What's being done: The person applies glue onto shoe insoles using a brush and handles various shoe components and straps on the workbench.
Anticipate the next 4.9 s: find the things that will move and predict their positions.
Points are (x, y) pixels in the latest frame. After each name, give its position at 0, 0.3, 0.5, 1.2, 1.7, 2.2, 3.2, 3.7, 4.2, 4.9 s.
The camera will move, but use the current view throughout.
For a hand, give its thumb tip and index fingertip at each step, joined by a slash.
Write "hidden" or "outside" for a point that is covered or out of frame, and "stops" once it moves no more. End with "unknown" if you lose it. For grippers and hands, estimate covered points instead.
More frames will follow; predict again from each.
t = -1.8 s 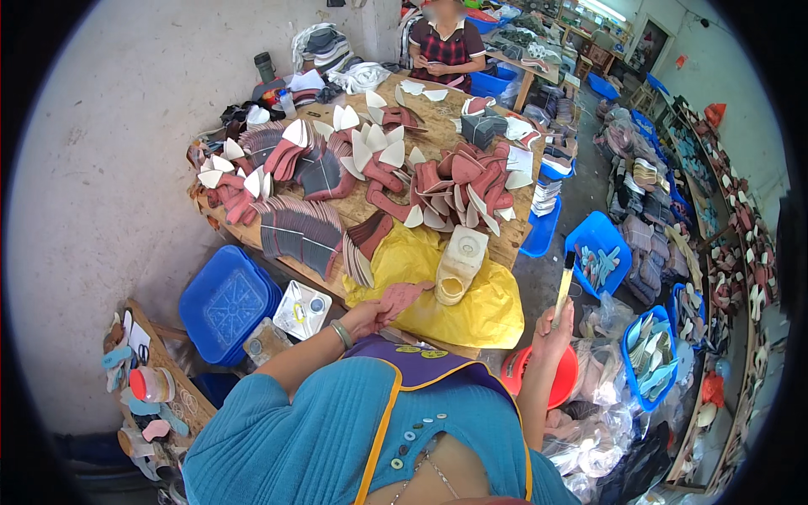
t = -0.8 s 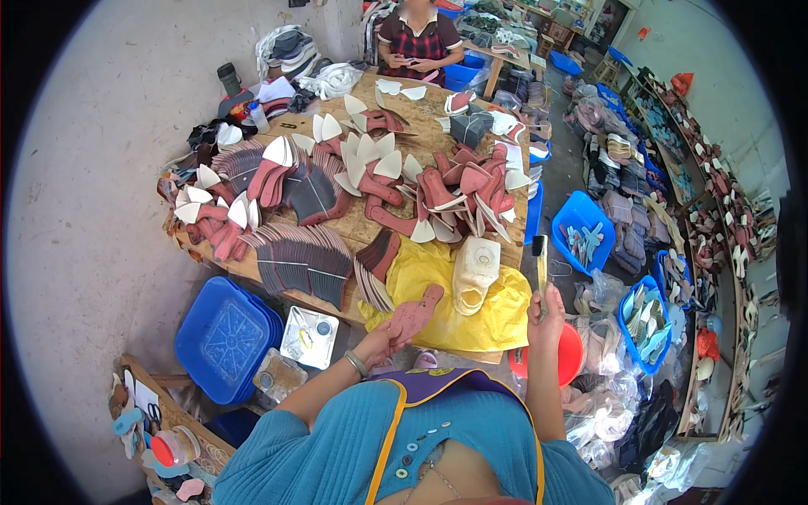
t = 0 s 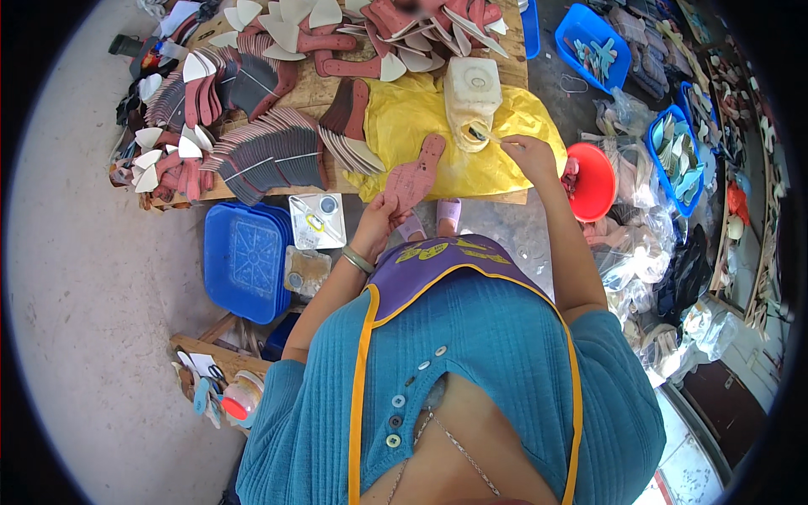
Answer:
wooden-handled glue brush: (492, 139) (484, 136) (480, 134) (480, 136) (481, 157) (441, 190) (459, 155) (432, 174) (447, 160) (493, 149)
left hand: (394, 196)/(401, 194) (397, 204)/(404, 202) (401, 206)/(407, 205) (404, 206)/(410, 207) (402, 204)/(408, 204) (395, 201)/(402, 203) (382, 185)/(380, 182) (389, 191)/(384, 185) (384, 193)/(379, 191) (400, 204)/(388, 167)
right hand: (505, 144)/(508, 141) (494, 145)/(496, 141) (490, 143)/(492, 139) (493, 149)/(495, 142) (494, 171)/(496, 166) (467, 203)/(465, 195) (469, 166)/(471, 162) (450, 188)/(449, 184) (459, 172)/(461, 170) (503, 162)/(504, 159)

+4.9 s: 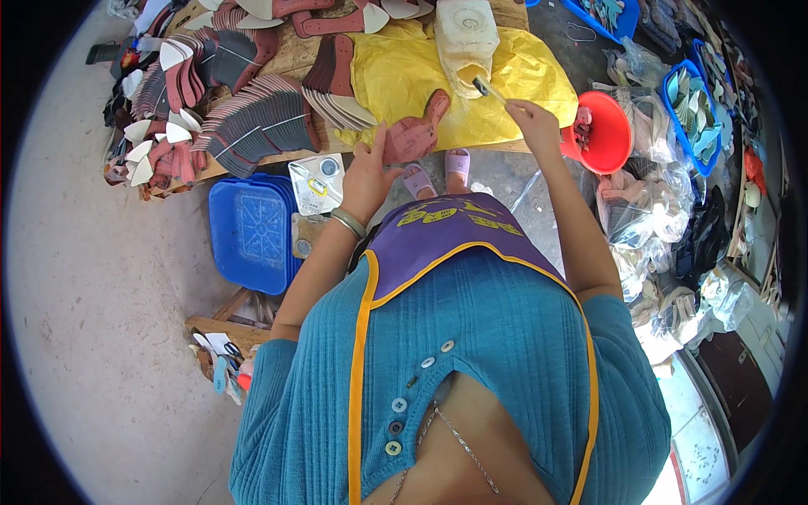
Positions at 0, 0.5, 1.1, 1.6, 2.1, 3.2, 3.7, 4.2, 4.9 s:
wooden-handled glue brush: (495, 95) (480, 82) (460, 133) (454, 104) (437, 97) (454, 79) (419, 131) (431, 79) (415, 114)
pink insole with white toe: (415, 134) (402, 99) (410, 122) (397, 123) (399, 126) (393, 118) (388, 105) (379, 101) (361, 79)
left hand: (396, 160)/(378, 122) (385, 137)/(369, 130) (393, 151)/(402, 162) (380, 159)/(389, 167) (383, 166)/(389, 172) (366, 161)/(375, 169) (367, 150)/(378, 155) (362, 143)/(373, 147) (348, 126)/(359, 128)
right hand: (507, 108)/(508, 106) (492, 91)/(495, 88) (485, 145)/(482, 140) (472, 119)/(472, 112) (457, 111)/(457, 103) (470, 96)/(470, 88) (445, 142)/(443, 133) (457, 101)/(456, 92) (448, 118)/(444, 112)

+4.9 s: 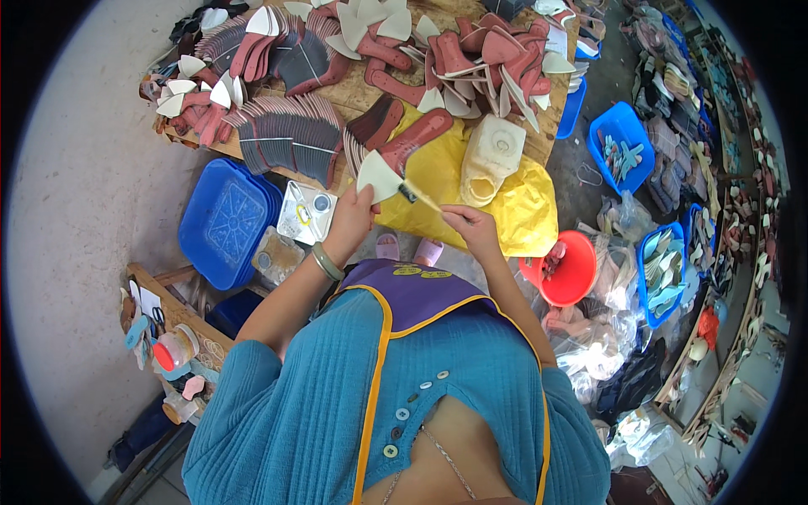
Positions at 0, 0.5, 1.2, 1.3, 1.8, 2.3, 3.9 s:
wooden-handled glue brush: (424, 199) (506, 195) (524, 199) (514, 197) (505, 211) (515, 238) (496, 202)
pink insole with white toe: (400, 151) (498, 67) hidden hidden hidden hidden hidden
pink insole with white toe: (403, 91) (403, 91) (403, 91) (403, 91) (403, 91) (404, 91) (415, 184)
left hand: (370, 185)/(377, 190) (480, 51)/(483, 53) (414, 173)/(403, 148) (400, 178)/(391, 149) (380, 188)/(371, 166) (435, 103)/(439, 112) (399, 211)/(397, 222)
right hand: (449, 215)/(447, 208) (516, 222)/(514, 212) (531, 226)/(529, 216) (524, 224)/(522, 213) (514, 235)/(512, 226) (518, 265)/(519, 254) (504, 217)/(507, 214)

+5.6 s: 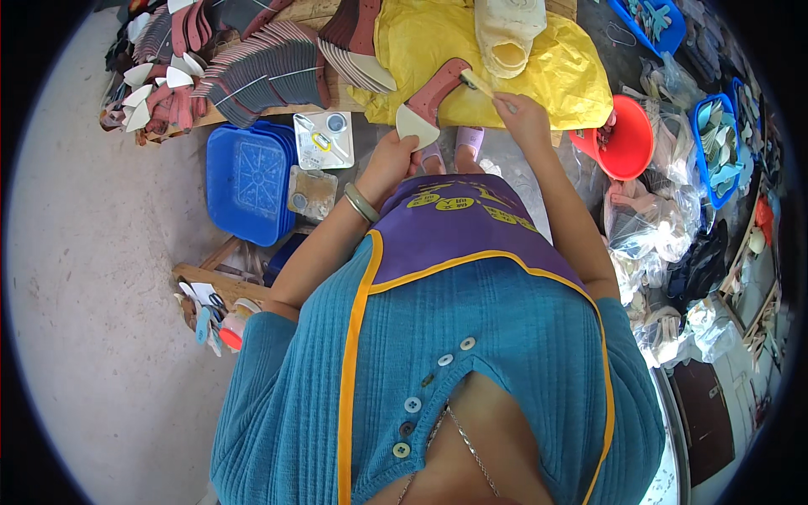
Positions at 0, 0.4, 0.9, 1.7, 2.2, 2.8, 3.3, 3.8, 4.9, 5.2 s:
wooden-handled glue brush: (481, 86) (456, 75) (424, 100) (449, 132) (516, 74) (518, 63) (479, 113) (489, 81) (471, 77) (495, 96)
pink insole with white toe: (428, 100) (425, 99) (429, 97) (427, 100) (425, 96) (445, 116) (432, 108) (418, 102) (427, 102) (430, 98)
left hand: (418, 139)/(420, 147) (415, 141)/(416, 148) (414, 141)/(418, 146) (413, 134)/(416, 147) (415, 145)/(402, 123) (426, 129)/(432, 131) (409, 122)/(417, 128) (383, 109)/(385, 117) (397, 107)/(391, 107) (397, 105)/(397, 110)
right hand: (496, 100)/(496, 95) (473, 90)/(474, 84) (446, 111)/(444, 106) (474, 140)/(470, 133) (529, 98)/(530, 92) (530, 82)/(533, 79) (500, 136)/(497, 125) (504, 95)/(506, 90) (484, 92)/(488, 90) (506, 111)/(508, 111)

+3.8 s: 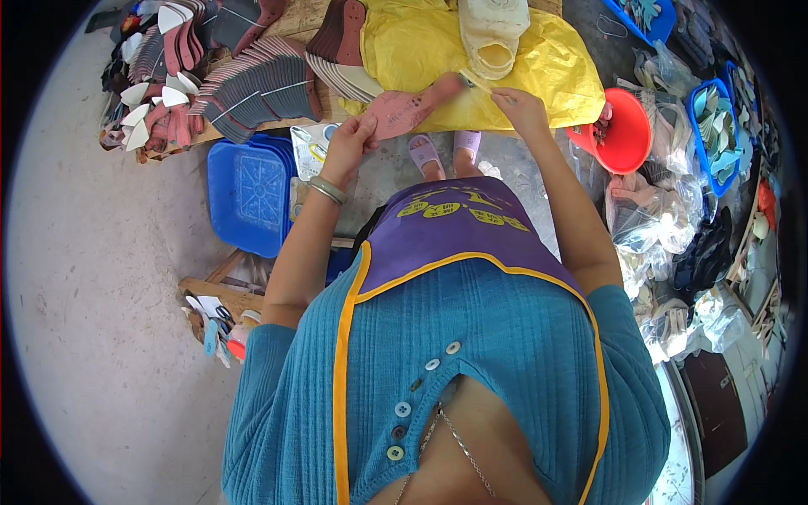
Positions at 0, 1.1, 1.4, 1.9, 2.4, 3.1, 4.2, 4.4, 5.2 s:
wooden-handled glue brush: (478, 83) (460, 82) (485, 99) (511, 100) (535, 115) (522, 81) outside (538, 19) (503, 62)
pink insole with white toe: (408, 110) (417, 109) (419, 106) outside outside hidden hidden hidden hidden
pink insole with white toe: hidden (354, 45) (354, 45) (354, 45) (355, 43) (356, 40) (318, 55) (382, 89) (423, 112)
left hand: (374, 119)/(377, 126) (387, 116)/(382, 117) (387, 114)/(388, 119) outside outside (380, 85)/(359, 63) (300, 88)/(305, 73) (367, 112)/(378, 97) (401, 136)/(411, 134)
right hand: (494, 97)/(496, 92) (474, 96)/(477, 93) (497, 113)/(499, 113) (532, 121)/(524, 118) (552, 136)/(545, 130) (542, 98)/(534, 94) outside (560, 46)/(551, 39) (516, 80)/(520, 75)

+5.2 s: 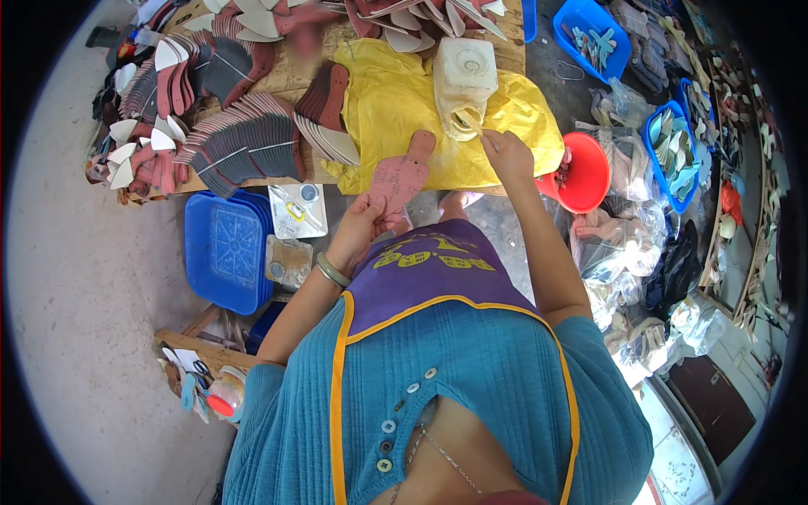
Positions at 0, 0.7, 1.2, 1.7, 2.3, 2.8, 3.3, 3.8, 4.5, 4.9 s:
wooden-handled glue brush: (472, 124) (438, 166) (446, 143) (418, 159) (446, 137) (481, 130) (475, 136) (419, 190) (436, 139) (382, 168)
pink insole with white toe: (401, 175) (398, 175) (388, 168) (396, 173) (396, 169) (410, 176) (399, 143) (405, 164) stops
left hand: (381, 198)/(390, 196) (374, 198)/(384, 200) (350, 176)/(352, 178) (369, 179)/(366, 177) (364, 181)/(362, 180) (379, 197)/(372, 156) (372, 171)/(361, 172) (381, 187)/(384, 201) (372, 196)/(375, 212) (376, 197)/(377, 211)
right hand: (484, 140)/(487, 135) (457, 188)/(456, 179) (458, 157)/(459, 151) (441, 176)/(440, 170) (455, 151)/(457, 146) (491, 144)/(494, 140) (487, 159)/(489, 152) (440, 204)/(439, 196) (449, 152)/(451, 148) (404, 180)/(404, 174)

